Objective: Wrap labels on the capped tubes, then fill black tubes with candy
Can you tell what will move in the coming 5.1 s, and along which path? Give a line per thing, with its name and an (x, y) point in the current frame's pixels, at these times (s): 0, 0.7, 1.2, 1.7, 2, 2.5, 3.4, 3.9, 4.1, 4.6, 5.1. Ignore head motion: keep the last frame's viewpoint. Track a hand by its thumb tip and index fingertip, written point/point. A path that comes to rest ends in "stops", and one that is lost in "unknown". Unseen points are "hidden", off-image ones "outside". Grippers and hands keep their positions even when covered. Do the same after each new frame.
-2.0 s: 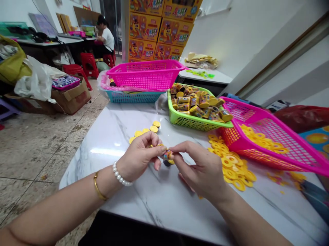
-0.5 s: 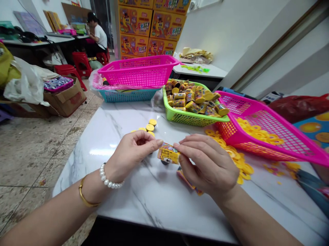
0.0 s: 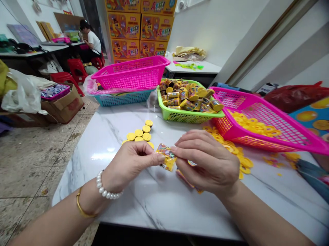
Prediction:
yellow printed sleeve label: (166, 156) (151, 134) (150, 134) (152, 136) (153, 138) (160, 142) (152, 146) (153, 146) (153, 148) (155, 143) (152, 152)
black tube with yellow cap: (164, 160) (166, 158) (168, 142) (170, 137) (169, 138) (169, 142) (156, 146) (156, 146) (157, 148) (157, 144) (154, 153)
left hand: (168, 158)/(155, 162) (151, 133)/(148, 134) (148, 131)/(146, 135) (152, 134)/(145, 143) (153, 135)/(150, 141) (158, 141)/(148, 129) (163, 148)/(158, 140) (163, 152)/(161, 140) (161, 153)/(163, 144) (162, 150)/(157, 125) (164, 146)/(154, 150)
right hand: (175, 153)/(170, 157) (170, 160)/(162, 160) (172, 144)/(170, 134) (173, 137)/(171, 130) (171, 140)/(173, 132) (171, 148)/(175, 135) (165, 153)/(164, 138) (163, 154)/(164, 144) (162, 155)/(166, 144) (160, 153)/(163, 145) (162, 158)/(157, 156)

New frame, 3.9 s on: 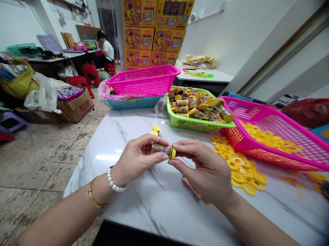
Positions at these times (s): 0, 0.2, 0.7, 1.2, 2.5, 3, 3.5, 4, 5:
yellow printed sleeve label: (161, 150) (162, 152) (164, 148) (161, 157) (159, 150) (162, 156) (170, 154) (156, 146) hidden
black tube with yellow cap: (164, 151) (165, 153) (165, 149) (162, 158) (161, 151) (163, 158) (171, 154) (156, 146) hidden
left hand: (171, 157)/(170, 146) (170, 157)/(172, 149) (170, 155)/(167, 130) (173, 151)/(162, 155) (173, 151)/(166, 149) (173, 154)/(167, 156) (168, 143)/(161, 149) (159, 140)/(151, 148) (179, 163)/(172, 166)
right hand: (171, 160)/(173, 150) (170, 160)/(174, 150) (169, 157)/(171, 150) (170, 163)/(165, 160) (167, 160)/(169, 148) (170, 160)/(176, 160) (173, 159)/(167, 147) (174, 159)/(155, 151) (188, 165)/(186, 165)

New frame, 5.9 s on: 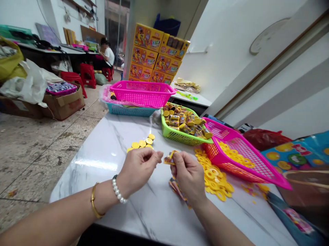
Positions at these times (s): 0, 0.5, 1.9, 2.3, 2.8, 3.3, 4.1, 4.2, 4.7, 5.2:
yellow printed sleeve label: (171, 159) (170, 157) (151, 146) (154, 146) (153, 147) (154, 148) (156, 152) (155, 151) (160, 157) (160, 153)
black tube with yellow cap: (152, 159) (152, 159) (152, 159) (152, 156) (172, 151) (170, 154) (174, 160) (173, 159) (171, 157) (167, 154)
left hand: (163, 151)/(159, 165) (161, 149)/(158, 157) (155, 142)/(151, 145) (157, 145)/(154, 146) (152, 144)/(153, 145) (154, 145)/(152, 149) (168, 160)/(163, 153) (168, 161)/(163, 156) (166, 158)/(160, 155) (167, 158)/(162, 150)
right hand: (174, 152)/(172, 164) (175, 154)/(173, 169) (151, 162)/(151, 155) (153, 161)/(153, 163) (168, 155)/(169, 146) (166, 158)/(167, 151) (166, 164)/(168, 156) (165, 163)/(165, 155) (167, 162)/(167, 148) (167, 162)/(168, 153)

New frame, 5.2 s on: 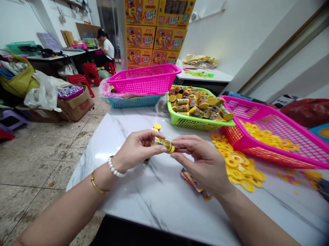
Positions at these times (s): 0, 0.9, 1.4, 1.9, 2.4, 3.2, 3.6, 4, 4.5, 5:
yellow printed sleeve label: (163, 145) (164, 150) (166, 155) (160, 158) (158, 150) hidden hidden hidden hidden hidden
black tube with yellow cap: (165, 146) (166, 151) (166, 156) (160, 159) (160, 151) hidden hidden hidden hidden hidden
yellow printed sleeve label: hidden hidden hidden hidden hidden (189, 173) (197, 170) (158, 158) (157, 153) (159, 154)
left hand: (170, 150)/(166, 141) (169, 139)/(162, 145) (173, 142)/(163, 157) (170, 140)/(161, 156) (162, 129)/(158, 153) (166, 140)/(158, 148) (199, 181)/(185, 185) (147, 189)/(143, 201) (138, 186)/(135, 197) (144, 183)/(140, 189)
right hand: (173, 153)/(172, 143) (171, 156)/(169, 141) (168, 156)/(169, 146) (163, 169)/(160, 155) (169, 158)/(152, 152) (198, 185)/(193, 183) (204, 179)/(200, 182) (147, 183)/(146, 177) (160, 158)/(160, 159) (160, 154)/(162, 155)

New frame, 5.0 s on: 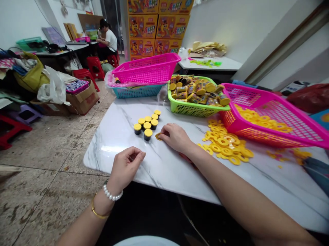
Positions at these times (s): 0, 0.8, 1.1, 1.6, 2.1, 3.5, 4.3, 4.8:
yellow printed sleeve label: (159, 136) (150, 150) (159, 166) (153, 167) (160, 151) (152, 151) (139, 156) (138, 155)
left hand: (145, 153)/(142, 159) (149, 150)/(144, 156) (153, 165)/(151, 168) (154, 156)/(152, 160) (149, 145)/(146, 150) (150, 156)/(150, 158) (140, 159)/(138, 165) (141, 154)/(135, 159)
right hand: (160, 136)/(162, 138) (153, 147)/(151, 158) (154, 159)/(152, 159) (155, 158)/(150, 151) (155, 146)/(163, 158) (156, 149)/(158, 159) (144, 140)/(156, 143) (147, 137)/(155, 140)

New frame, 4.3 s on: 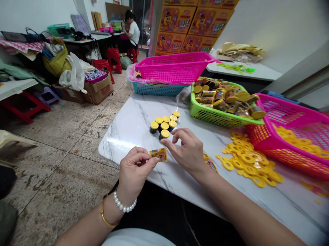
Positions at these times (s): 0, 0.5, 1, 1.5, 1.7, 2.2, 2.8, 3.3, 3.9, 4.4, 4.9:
yellow printed sleeve label: (158, 155) (156, 153) (160, 147) (160, 143) (160, 142) (160, 144) (161, 147) (160, 148) (163, 148) (163, 149) (167, 150)
black tube with yellow cap: (164, 135) (164, 135) (175, 135) (176, 141) (175, 142) (173, 147) (172, 152) (169, 148) (166, 148) (165, 149) (169, 151)
left hand: (157, 158)/(154, 164) (159, 154)/(151, 157) (162, 144)/(157, 147) (158, 141)/(156, 142) (159, 139)/(157, 141) (159, 140)/(158, 142) (160, 143)/(158, 145) (169, 147)/(165, 145) (170, 147)/(167, 145) (170, 151)/(170, 146) (169, 142)/(167, 147)
right hand: (162, 139)/(174, 145) (164, 137)/(173, 141) (171, 137)/(172, 134) (178, 142)/(175, 137) (174, 142)/(174, 139) (171, 150)/(177, 146) (170, 156)/(176, 150) (173, 153)/(169, 142) (171, 155)/(172, 148) (167, 151)/(170, 151) (173, 154)/(175, 151)

